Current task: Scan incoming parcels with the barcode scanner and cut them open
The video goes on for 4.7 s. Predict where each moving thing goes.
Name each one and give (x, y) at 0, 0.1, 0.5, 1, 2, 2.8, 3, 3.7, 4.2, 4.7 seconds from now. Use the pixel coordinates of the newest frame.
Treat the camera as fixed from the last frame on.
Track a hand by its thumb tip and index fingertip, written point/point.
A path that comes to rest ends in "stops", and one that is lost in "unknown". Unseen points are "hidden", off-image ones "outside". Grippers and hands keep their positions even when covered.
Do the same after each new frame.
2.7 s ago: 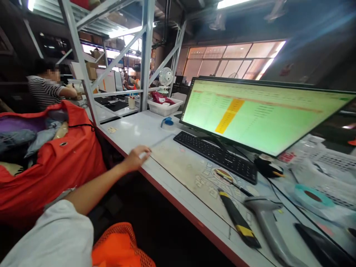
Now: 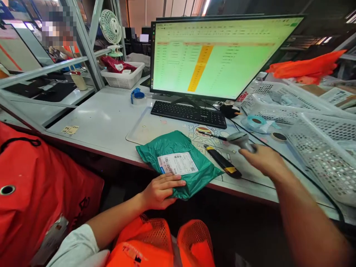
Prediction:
gray barcode scanner: (245, 143) (247, 138) (238, 143) (220, 154) (247, 150) stops
black and yellow utility knife: (222, 161) (222, 161) (222, 161) (222, 161) (222, 161) (222, 161) (218, 157) (153, 132) (219, 150) hidden
green plastic mailer: (178, 163) (178, 164) (178, 166) (177, 167) (175, 165) (160, 150) (160, 151) (161, 153) (161, 151) (163, 154)
left hand: (176, 198)/(170, 200) (176, 199)/(170, 201) (160, 174)/(155, 181) (164, 173)/(158, 184) (159, 156)/(156, 159) (158, 169)/(163, 171) (160, 173)/(164, 176) (161, 171)/(158, 174) (164, 158)/(166, 157) (159, 146)/(158, 146)

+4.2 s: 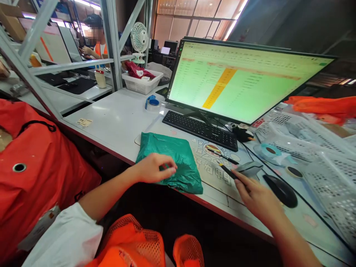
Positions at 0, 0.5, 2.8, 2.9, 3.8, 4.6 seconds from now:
gray barcode scanner: (251, 172) (251, 172) (251, 172) (251, 172) (214, 188) (252, 167)
black and yellow utility knife: (229, 172) hidden (234, 180) stops
green plastic mailer: (170, 161) (171, 164) hidden outside stops
flat white box: hidden hidden (153, 155) (161, 151) (177, 146) (176, 146)
left hand: (172, 169)/(174, 168) (168, 155)/(166, 155) (143, 157)/(145, 146) (152, 153)/(151, 145) (164, 146)/(159, 141) (161, 145)/(158, 141)
right hand: (235, 180)/(229, 170) (198, 149)/(193, 142) unknown

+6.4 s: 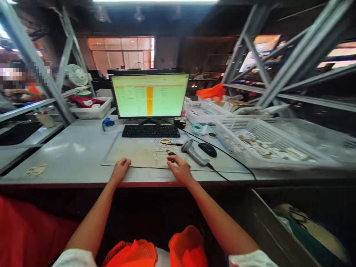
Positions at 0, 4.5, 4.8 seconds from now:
beige mailer with black lettering: hidden (66, 172) (133, 156)
right hand: (170, 162)/(169, 159) (149, 164)/(151, 164) (186, 158)/(187, 156)

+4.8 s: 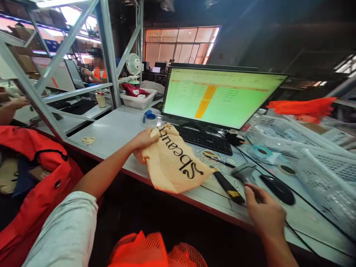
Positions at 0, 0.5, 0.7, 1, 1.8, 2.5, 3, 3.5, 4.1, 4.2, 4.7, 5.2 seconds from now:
gray barcode scanner: (247, 177) (250, 179) (247, 177) (245, 173) (240, 159) (256, 172) stops
black and yellow utility knife: (227, 186) (227, 186) (227, 186) (227, 186) (227, 186) (227, 186) (227, 186) (227, 186) (227, 186) (227, 186) (224, 177) (200, 170)
beige mailer with black lettering: (172, 159) (177, 166) (179, 165) (173, 168) (174, 169) (174, 168) (174, 169) (173, 169) (172, 169) (173, 169) (169, 167) (170, 173)
black pen: (221, 161) (221, 161) (221, 161) (221, 161) (221, 161) hidden hidden hidden (210, 154) (212, 155) (215, 154) (215, 154)
left hand: (157, 136)/(154, 133) (173, 198)/(175, 191) (196, 180)/(192, 170) (194, 192)/(192, 174) (196, 197)/(194, 179) (192, 195)/(193, 177) (191, 195)/(193, 176) (192, 202)/(193, 178) (181, 202)/(192, 178) (181, 200)/(191, 178) (150, 145)/(149, 148) (164, 163)/(163, 160)
right hand: (242, 188)/(241, 185) (245, 186)/(256, 182) (241, 183)/(252, 179) unknown

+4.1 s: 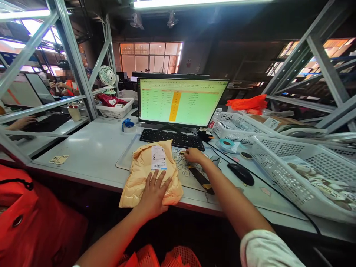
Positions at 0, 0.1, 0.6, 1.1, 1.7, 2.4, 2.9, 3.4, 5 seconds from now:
black and yellow utility knife: (200, 178) (200, 178) (198, 172) (171, 171) (178, 168) (195, 177) (208, 184) stops
beige mailer with black lettering: (153, 174) (153, 174) (147, 173) (151, 178) (153, 176) (154, 178) (148, 166) (140, 176) hidden
white plastic pouch: hidden hidden hidden hidden hidden hidden (158, 177) (124, 224) (125, 160)
left hand: (165, 206)/(171, 179) (164, 203)/(171, 179) (126, 154)/(127, 156) (144, 169)/(143, 166) (144, 168)/(143, 175) (162, 167)/(162, 164) (171, 196)/(158, 203) (125, 217)/(123, 219) (119, 152)/(133, 151)
right hand: (185, 155)/(186, 157) (184, 156)/(185, 157) (198, 174)/(197, 167) (171, 172)/(164, 165) (177, 171)/(171, 164) (177, 163)/(174, 155) (164, 152)/(163, 153) (154, 161)/(155, 157) unknown

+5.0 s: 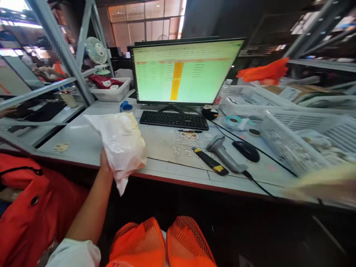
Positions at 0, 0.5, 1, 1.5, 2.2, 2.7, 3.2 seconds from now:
gray barcode scanner: (224, 154) (224, 154) (224, 154) (224, 154) (220, 148) (190, 142) (222, 142)
white plastic pouch: (122, 145) (148, 150) (154, 158) (150, 157) (148, 155) stops
left hand: (114, 137)/(130, 134) (140, 141)/(149, 145) unknown

